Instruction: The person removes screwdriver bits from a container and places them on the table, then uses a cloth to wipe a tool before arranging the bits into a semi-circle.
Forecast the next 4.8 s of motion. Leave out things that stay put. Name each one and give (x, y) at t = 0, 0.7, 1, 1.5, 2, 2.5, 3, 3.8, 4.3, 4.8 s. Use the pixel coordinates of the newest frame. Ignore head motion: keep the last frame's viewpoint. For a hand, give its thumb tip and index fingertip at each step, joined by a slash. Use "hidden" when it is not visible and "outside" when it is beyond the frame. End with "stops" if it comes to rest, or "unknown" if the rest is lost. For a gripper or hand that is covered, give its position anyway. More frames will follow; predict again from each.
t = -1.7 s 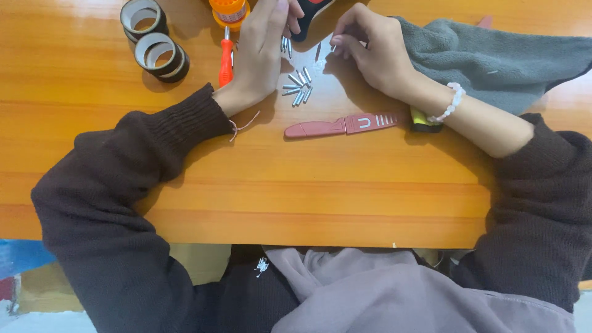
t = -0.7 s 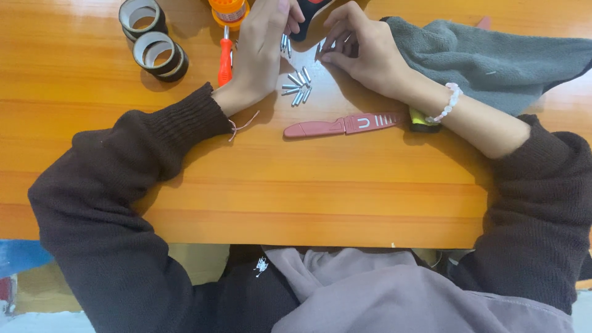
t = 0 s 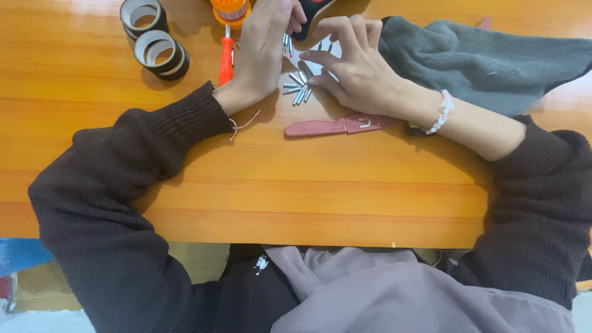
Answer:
silver screwdriver bit: (304, 73) (308, 75) (333, 55) (338, 59) (332, 53) (344, 43) (346, 46) (334, 53) stops
left hand: (281, 2)/(295, 22) (282, 6)/(296, 25) (283, 10)/(296, 27) (285, 10)/(296, 26) (284, 6)/(295, 24) (283, 7)/(295, 25) (279, 4)/(295, 24) (286, 3)/(292, 20) (290, 75)/(292, 64) (290, 70)/(292, 63)
right hand: (319, 79)/(310, 60) (311, 84)/(309, 70) (340, 59)/(341, 51) (336, 60)/(349, 21) (332, 57)/(341, 40) (359, 39)/(357, 37) (346, 51)/(344, 34) (336, 55)/(347, 17) stops

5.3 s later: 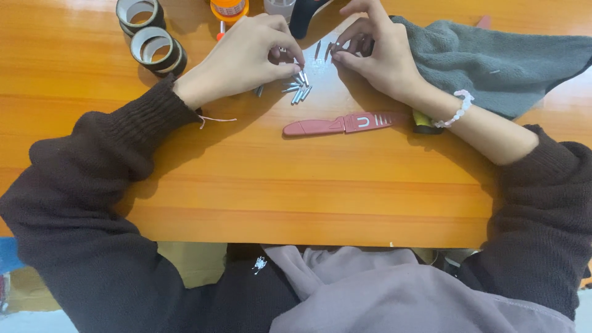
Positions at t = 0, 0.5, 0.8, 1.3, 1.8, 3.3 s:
silver screwdriver bit: (300, 71) (302, 74) (301, 75) (304, 77) (321, 67) (313, 47)
left hand: (298, 67)/(299, 62) (293, 67)/(292, 62) (295, 72)/(298, 67) (302, 77)/(299, 70) (318, 64)/(313, 58) (317, 53)/(309, 40)
right hand: (337, 52)/(348, 16) (338, 51)/(350, 15) (338, 55)/(347, 10) (357, 26)/(367, 4) (328, 73)/(335, 65) (351, 47)/(350, 37)

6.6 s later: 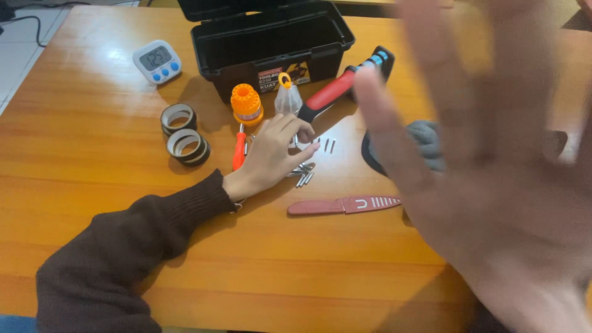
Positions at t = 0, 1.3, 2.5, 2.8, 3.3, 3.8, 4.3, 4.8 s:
silver screwdriver bit: hidden (316, 162) (349, 133) (338, 143) stops
silver screwdriver bit: hidden hidden (322, 176) (322, 176) (322, 176) (322, 176) (317, 173) (311, 170)
left hand: (317, 147)/(308, 138) (303, 137)/(302, 134) stops

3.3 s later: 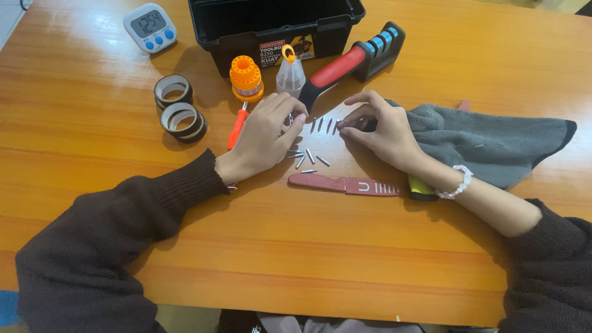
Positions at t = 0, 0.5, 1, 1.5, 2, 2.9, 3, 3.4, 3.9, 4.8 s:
silver screwdriver bit: (323, 161) (323, 161) (317, 157) (311, 154) (321, 154) (364, 118) (359, 115) (348, 127) stops
right hand: (344, 130)/(350, 103) (343, 134)/(349, 104) (320, 169)/(314, 148) (323, 163)/(320, 153) (326, 159)/(330, 154) (372, 122)/(375, 115) (364, 117)/(367, 112) (351, 126)/(355, 122) (350, 130)/(355, 123) (351, 137)/(358, 121)

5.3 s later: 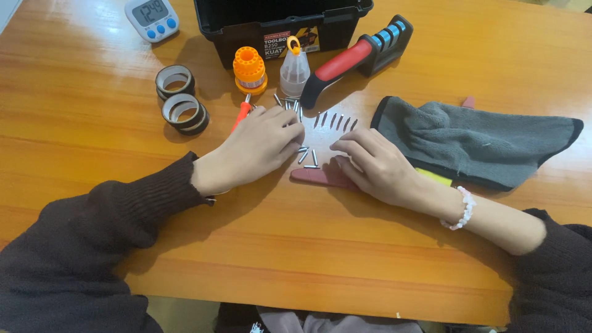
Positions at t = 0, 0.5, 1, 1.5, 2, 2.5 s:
silver screwdriver bit: (298, 144) (303, 135) (310, 128) (308, 130) (312, 124) (313, 120)
left hand: (297, 147)/(295, 139) (300, 142)/(304, 134) (311, 130)/(309, 109) (306, 134)/(306, 117) (313, 131)/(308, 124) (319, 125)/(306, 111)
right hand: (338, 161)/(336, 148) (343, 155)/(344, 139) (345, 153)/(348, 134) stops

